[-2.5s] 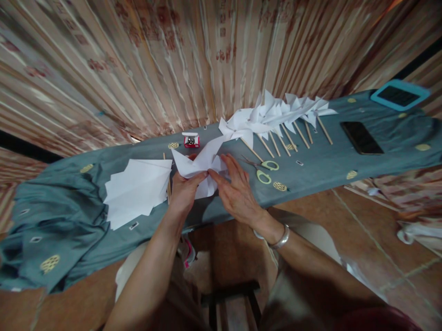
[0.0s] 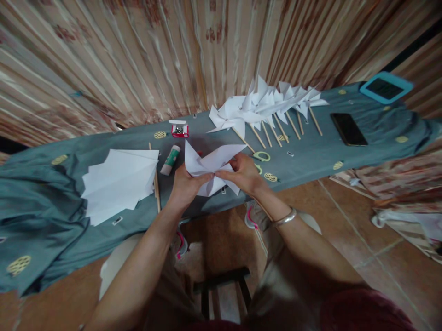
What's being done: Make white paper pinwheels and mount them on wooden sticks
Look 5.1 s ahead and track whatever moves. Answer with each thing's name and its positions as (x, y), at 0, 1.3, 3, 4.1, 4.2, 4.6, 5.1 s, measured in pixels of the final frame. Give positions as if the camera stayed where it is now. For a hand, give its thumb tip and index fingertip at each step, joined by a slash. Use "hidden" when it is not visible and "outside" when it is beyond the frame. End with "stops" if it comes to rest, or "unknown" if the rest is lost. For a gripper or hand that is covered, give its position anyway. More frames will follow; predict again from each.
white paper pinwheel: (213, 171) (199, 169) (96, 153) (188, 151) (188, 151) (190, 155) (189, 156)
left hand: (215, 175)/(203, 156) (198, 172)/(196, 169) (103, 156)/(104, 155) (194, 158)/(193, 156) (195, 158)/(194, 157) (194, 161)/(192, 161) (194, 161)/(193, 162)
right hand: (213, 175)/(217, 159) (198, 170)/(205, 156) unknown

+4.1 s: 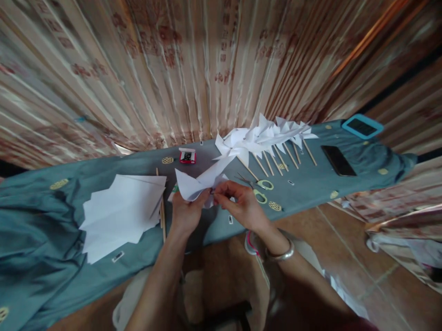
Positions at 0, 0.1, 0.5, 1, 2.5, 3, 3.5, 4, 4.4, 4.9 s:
white paper pinwheel: (203, 183) (203, 184) (204, 186) (203, 187) (203, 185) (209, 185) (210, 188) stops
left hand: (209, 191)/(207, 189) (209, 191)/(208, 190) (208, 192)/(205, 192) (208, 193)/(206, 193) (208, 189)/(206, 188) (212, 194)/(212, 192) (213, 195)/(213, 194) stops

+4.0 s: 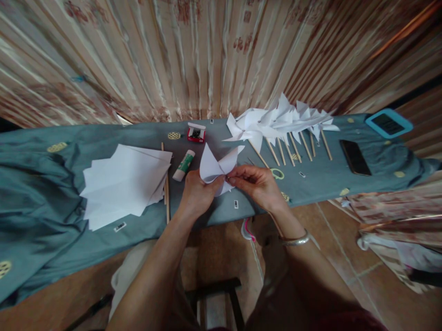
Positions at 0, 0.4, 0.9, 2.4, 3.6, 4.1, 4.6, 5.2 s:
left hand: (223, 177)/(222, 176) (224, 178)/(223, 175) (223, 178)/(223, 178) (230, 182)/(225, 175) (228, 181)/(223, 175) (228, 180)/(222, 177) stops
right hand: (228, 182)/(228, 179) (229, 182)/(229, 179) (229, 182)/(229, 181) (232, 180)/(229, 180) (231, 180)/(239, 152) stops

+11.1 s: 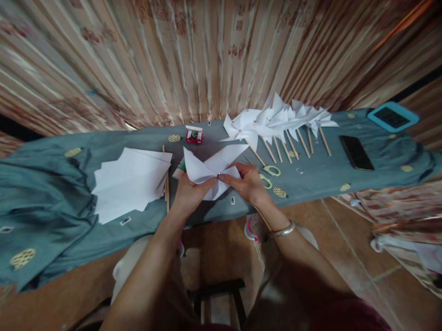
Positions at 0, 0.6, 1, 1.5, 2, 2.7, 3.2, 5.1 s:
white paper pinwheel: (215, 173) (233, 163) (235, 165) (232, 165) (230, 166) (249, 175) (236, 189) hidden
wooden stick: (168, 194) (168, 194) (167, 196) (167, 195) (170, 190) (218, 194) (226, 184) (191, 204)
small metal thumbtack: (218, 176) (236, 164) (238, 165) (234, 165) (232, 166) hidden hidden hidden
right hand: (217, 176)/(221, 175) (236, 166)/(239, 163) (238, 165)/(241, 164) (234, 167)/(238, 165) (232, 168)/(235, 166) (249, 172)/(243, 165) (243, 184)/(238, 179) unknown

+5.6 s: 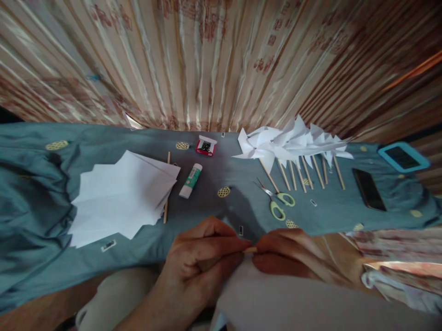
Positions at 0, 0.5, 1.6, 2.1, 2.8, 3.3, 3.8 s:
white paper pinwheel: hidden (281, 293) (280, 286) (261, 262) (230, 214) (230, 214) (225, 214)
wooden stick: (211, 261) (207, 257) (207, 248) (202, 249) hidden hidden hidden
left hand: (240, 253)/(260, 250) (240, 250)/(257, 252) (238, 249)/(259, 248) (229, 237)/(249, 238) (230, 221)/(225, 224) (230, 223)/(226, 225) (223, 219)/(220, 221)

